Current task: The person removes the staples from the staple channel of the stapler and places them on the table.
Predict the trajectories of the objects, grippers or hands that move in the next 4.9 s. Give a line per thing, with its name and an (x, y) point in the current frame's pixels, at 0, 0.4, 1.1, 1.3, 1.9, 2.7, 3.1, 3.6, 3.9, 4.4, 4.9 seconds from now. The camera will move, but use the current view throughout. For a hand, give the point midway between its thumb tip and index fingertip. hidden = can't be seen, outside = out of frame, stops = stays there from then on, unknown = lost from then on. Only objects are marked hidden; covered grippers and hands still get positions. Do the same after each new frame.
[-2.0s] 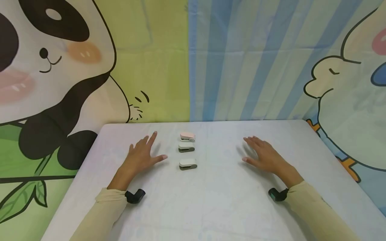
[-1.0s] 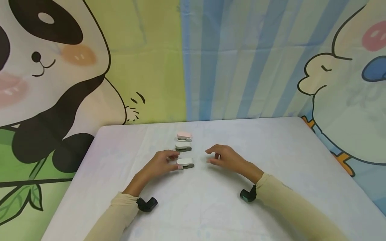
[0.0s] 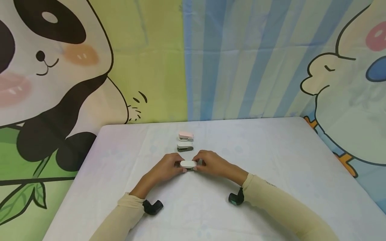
white and gray mini stapler: (188, 165) (194, 172) (198, 183) (198, 183) (197, 181) (201, 183) (203, 182) (202, 183) (199, 184) (195, 184) (195, 184)
left hand: (185, 168) (189, 177) (193, 187) stops
right hand: (192, 167) (198, 174) (202, 184) (199, 184) (192, 184) (205, 179) (213, 180) (206, 177) (198, 181) (197, 186) (196, 186)

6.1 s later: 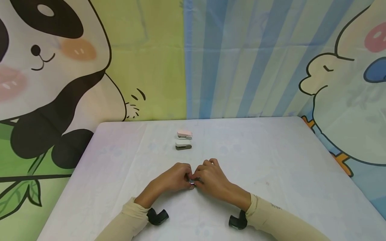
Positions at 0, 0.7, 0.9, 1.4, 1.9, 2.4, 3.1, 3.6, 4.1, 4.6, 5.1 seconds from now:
white and gray mini stapler: (193, 183) (193, 183) (194, 183) (196, 181) (201, 181) stops
small silver staple strip: hidden hidden hidden (195, 176) (201, 163) (213, 146) (214, 137) (214, 142) stops
right hand: (191, 182) (194, 181) (194, 181) (194, 177) (200, 165) (212, 147) (213, 137) (215, 141) (215, 142) (216, 141) (208, 158)

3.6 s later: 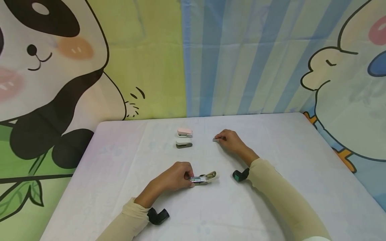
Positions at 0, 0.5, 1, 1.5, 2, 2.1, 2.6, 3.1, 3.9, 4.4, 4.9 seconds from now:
white and gray mini stapler: (203, 179) (203, 178) (203, 179) (203, 179) (204, 177) (205, 176) (214, 169) (227, 158) (243, 146) (245, 142) (243, 142)
left hand: (191, 183) (191, 184) (191, 184) (191, 184) (193, 183) (194, 182) (202, 173) (216, 160) (233, 147) (235, 143) (228, 141)
right hand: (215, 139) (215, 140) (217, 139) (208, 156) (215, 174) (215, 172) (223, 163) (238, 151) (254, 140) (257, 136) (256, 134)

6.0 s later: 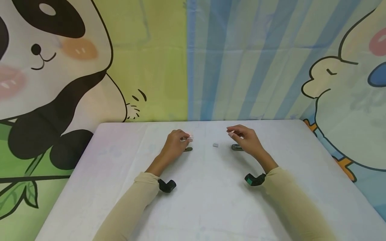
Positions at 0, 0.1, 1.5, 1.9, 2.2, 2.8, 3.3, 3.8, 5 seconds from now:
white and gray mini stapler: (188, 148) (188, 148) (184, 146) (184, 146) (187, 149) (190, 157) (194, 166) (199, 176) (198, 184)
left hand: (188, 139) (184, 139) (179, 150) (179, 151) (182, 154) (184, 161) (189, 170) (193, 181) (193, 188)
right hand: (227, 132) (219, 134) (190, 147) (188, 147) (187, 150) (190, 159) (195, 169) (200, 179) (192, 187)

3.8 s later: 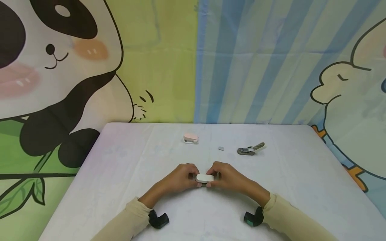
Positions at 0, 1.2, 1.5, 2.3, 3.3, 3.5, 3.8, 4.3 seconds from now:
white and gray mini stapler: (205, 179) (204, 187) (204, 186) (206, 186) (207, 188) (208, 187) (211, 188) (213, 188)
left hand: (199, 184) (199, 191) stops
right hand: (205, 182) (197, 190) (198, 189) (202, 187) (209, 186) (214, 186) (221, 187) (222, 189)

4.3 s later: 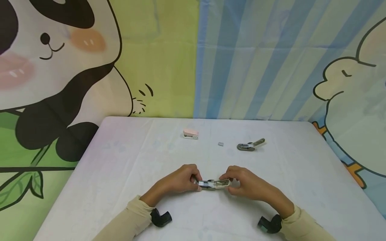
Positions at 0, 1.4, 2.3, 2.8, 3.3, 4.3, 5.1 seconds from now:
white and gray mini stapler: (212, 184) (204, 185) (203, 183) (204, 183) (205, 184) (210, 183) (211, 183)
small silver staple strip: hidden hidden hidden hidden (201, 182) (213, 164) (221, 150)
right hand: (222, 185) (204, 187) (199, 185) (200, 184) (201, 184) (212, 165) (220, 151)

